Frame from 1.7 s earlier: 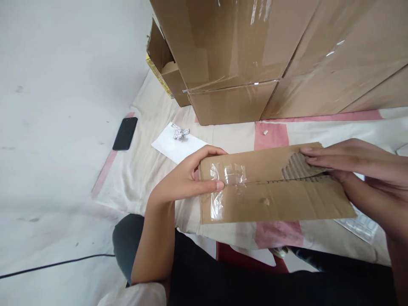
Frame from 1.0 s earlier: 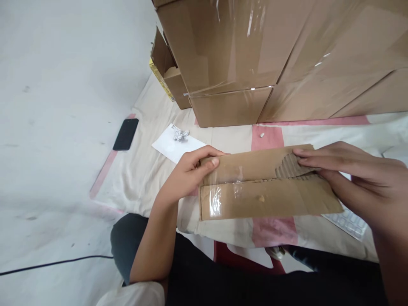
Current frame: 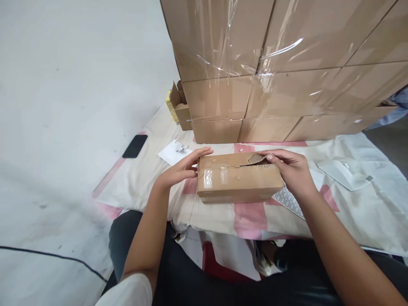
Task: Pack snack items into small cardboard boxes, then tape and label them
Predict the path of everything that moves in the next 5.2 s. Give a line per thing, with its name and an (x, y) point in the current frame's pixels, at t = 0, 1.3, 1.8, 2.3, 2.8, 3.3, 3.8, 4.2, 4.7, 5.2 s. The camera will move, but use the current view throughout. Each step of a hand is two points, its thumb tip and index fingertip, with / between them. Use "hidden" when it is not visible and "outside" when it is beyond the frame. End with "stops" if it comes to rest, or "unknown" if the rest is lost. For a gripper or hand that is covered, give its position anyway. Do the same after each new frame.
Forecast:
cardboard box with torn flap: (239, 177) (406, 175) (391, 151) (376, 127) stops
cardboard box with ragged seam: (182, 107) (182, 107) (182, 107) (186, 103) (174, 139) (250, 178) (233, 187) (235, 188) (225, 188) (240, 198)
yellow snack box: (171, 110) (171, 110) (171, 110) (165, 129) (154, 164) (237, 222) (250, 198) (241, 192) (227, 199) hidden
left hand: (200, 175)/(210, 150) (228, 194)/(233, 186) (215, 184)/(222, 175) unknown
right hand: (265, 156)/(262, 154) outside unknown

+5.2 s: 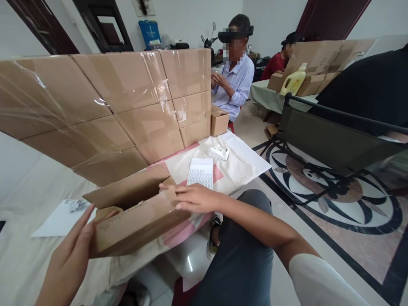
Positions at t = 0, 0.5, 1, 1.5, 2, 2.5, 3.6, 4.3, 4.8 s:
cardboard box with ragged seam: (135, 214) (147, 216) (148, 213) (146, 211) (138, 219) (138, 219) (145, 211) (135, 208) (135, 208)
right hand: (177, 202)/(174, 203) (222, 145)/(224, 147) (223, 145)/(225, 147) (226, 152)/(226, 153) (184, 186)/(207, 195) (164, 210)/(175, 213) (170, 178)/(165, 170) (202, 175)/(198, 170) (212, 185)/(207, 188)

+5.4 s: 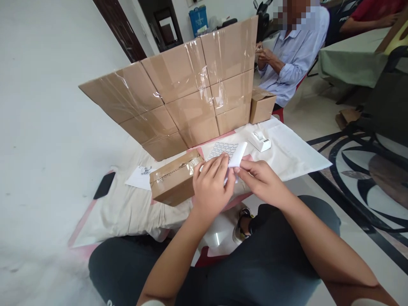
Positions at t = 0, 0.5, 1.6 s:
left hand: (229, 170)/(231, 155) (229, 173)/(229, 165) (207, 170)/(205, 168)
right hand: (234, 169)/(240, 181) (230, 169)/(242, 177) (213, 169)/(213, 172)

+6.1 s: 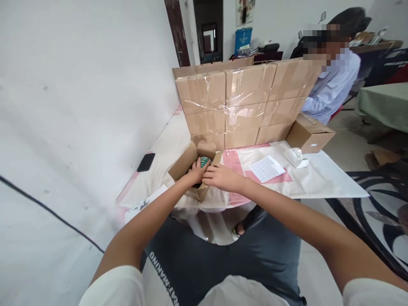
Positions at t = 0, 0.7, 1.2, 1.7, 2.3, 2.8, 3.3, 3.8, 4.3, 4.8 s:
plain cardboard box: (194, 173) (210, 177) (211, 181) (212, 182) (211, 180) (211, 180) (208, 178) stops
green snack canister: (204, 162) (213, 178) hidden hidden hidden hidden hidden hidden hidden hidden
left hand: (209, 172)/(209, 164) (205, 192)/(201, 198) (200, 192)/(204, 176) (205, 182)/(203, 168) (205, 187)/(206, 172) (207, 186)/(207, 172) (278, 181)/(279, 161) (303, 173)/(295, 151) (311, 167)/(306, 150) (249, 180)/(245, 183)
right hand: (208, 182)/(207, 184) (235, 168)/(227, 163) (231, 173)/(232, 160) (277, 161)/(279, 156) (304, 151)/(304, 154) unknown

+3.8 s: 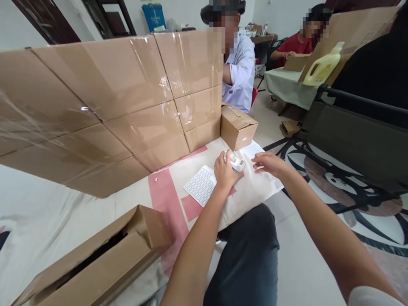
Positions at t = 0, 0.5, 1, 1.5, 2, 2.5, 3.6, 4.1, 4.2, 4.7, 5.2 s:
plain cardboard box: (99, 263) (99, 263) (99, 263) (111, 270) (111, 264) (119, 262) (120, 252) (282, 159) (257, 144) (228, 129) (240, 131)
red snack bag: hidden hidden hidden hidden hidden hidden (58, 182) (58, 182) (58, 182) (58, 182) (53, 168)
strip of clear tape: hidden hidden outside (91, 264) (56, 282) (59, 297) (110, 256) (282, 152) hidden hidden hidden
left hand: (242, 172)/(229, 150) (246, 172)/(236, 152) outside (67, 299)/(89, 230) (39, 288)/(51, 227) outside/(62, 239) (100, 239)/(109, 235) (83, 252)/(90, 245) unknown
right hand: (245, 164)/(259, 162) (253, 177)/(272, 187) outside (102, 268)/(101, 238) (108, 263)/(102, 239) (109, 260)/(103, 235) (151, 274)/(120, 252) (287, 167)/(296, 151) (255, 149)/(264, 138) (192, 130)/(200, 112) (18, 171)/(20, 148)

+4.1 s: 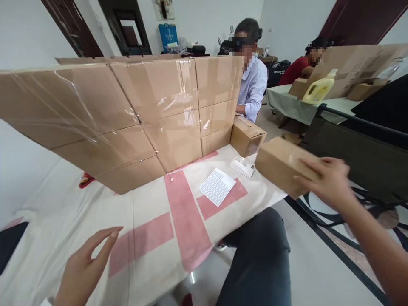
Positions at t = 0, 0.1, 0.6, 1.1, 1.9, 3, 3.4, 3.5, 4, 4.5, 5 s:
plain cardboard box: (287, 167) (263, 152) (238, 137) (249, 139) stops
cardboard box with old tape: hidden hidden hidden (94, 149) outside (162, 253) (163, 234) (166, 242) (167, 235) (164, 231) (167, 219)
red snack bag: (86, 179) (86, 179) (86, 179) (74, 162) outside hidden hidden hidden hidden hidden hidden
right hand: (296, 172)/(302, 159) (264, 155)/(271, 147) (211, 135)/(218, 121) (46, 163)/(50, 142) (32, 294)/(43, 288) (183, 253)/(183, 220) (188, 236)/(199, 181) (186, 230)/(198, 180) (237, 175)/(234, 168) (243, 160)/(246, 162) (248, 165)/(258, 167)

